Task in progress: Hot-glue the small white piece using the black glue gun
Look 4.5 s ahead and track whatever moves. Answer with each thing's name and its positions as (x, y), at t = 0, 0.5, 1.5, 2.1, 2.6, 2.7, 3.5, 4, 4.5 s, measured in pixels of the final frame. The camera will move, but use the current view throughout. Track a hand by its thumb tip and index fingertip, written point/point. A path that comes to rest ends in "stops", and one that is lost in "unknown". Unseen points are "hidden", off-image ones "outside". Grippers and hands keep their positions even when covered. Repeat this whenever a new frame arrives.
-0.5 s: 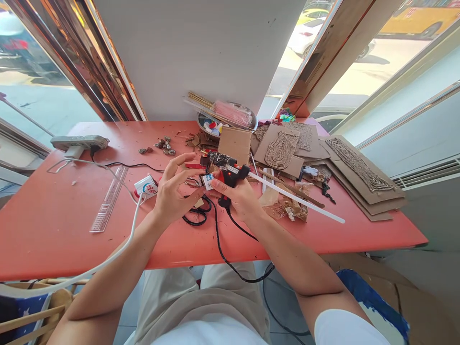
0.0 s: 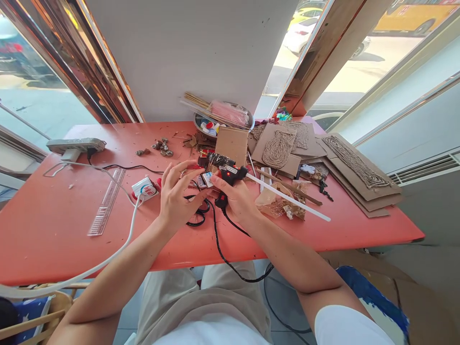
right hand: (204, 179)/(213, 178) (201, 180)/(212, 180) (199, 183)/(211, 179) (200, 181)/(210, 181) (204, 181)/(210, 183) (200, 185)/(214, 181) (199, 189)/(212, 176) stops

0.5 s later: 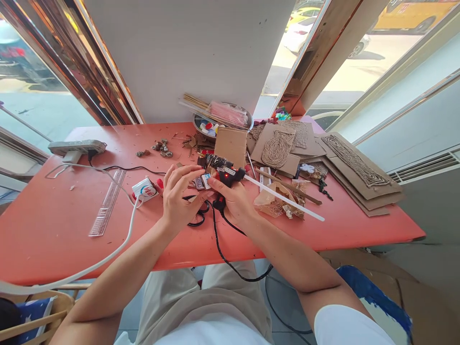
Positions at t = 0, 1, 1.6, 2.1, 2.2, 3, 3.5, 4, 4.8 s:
right hand: (200, 181)/(211, 181) (198, 183)/(210, 179) (199, 181)/(210, 181) (202, 181)/(209, 183) (199, 185)/(213, 182) (198, 189)/(211, 177) (199, 190)/(211, 177) (198, 190)/(212, 179) (200, 187)/(216, 177)

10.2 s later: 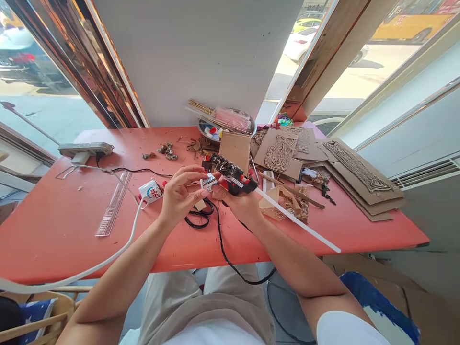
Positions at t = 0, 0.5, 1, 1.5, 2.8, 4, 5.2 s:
black hot glue gun: (232, 174) (232, 175) (231, 174) (237, 178) (232, 187) (236, 179) (241, 169)
small white printed carton piece: (208, 182) (208, 181) (206, 179) (186, 167) (189, 169) (192, 169) (211, 180)
left hand: (212, 192)/(207, 177) (209, 188)/(205, 177) (207, 186)/(203, 175) (188, 174)/(186, 164) (189, 175)/(191, 168) (194, 177)/(190, 167) (213, 190)/(206, 178)
right hand: (205, 186)/(215, 182) (205, 184)/(212, 182) (207, 182)/(209, 183) (219, 194)/(226, 194) (218, 200)/(223, 200) (216, 189)/(229, 190) (211, 181)/(222, 184)

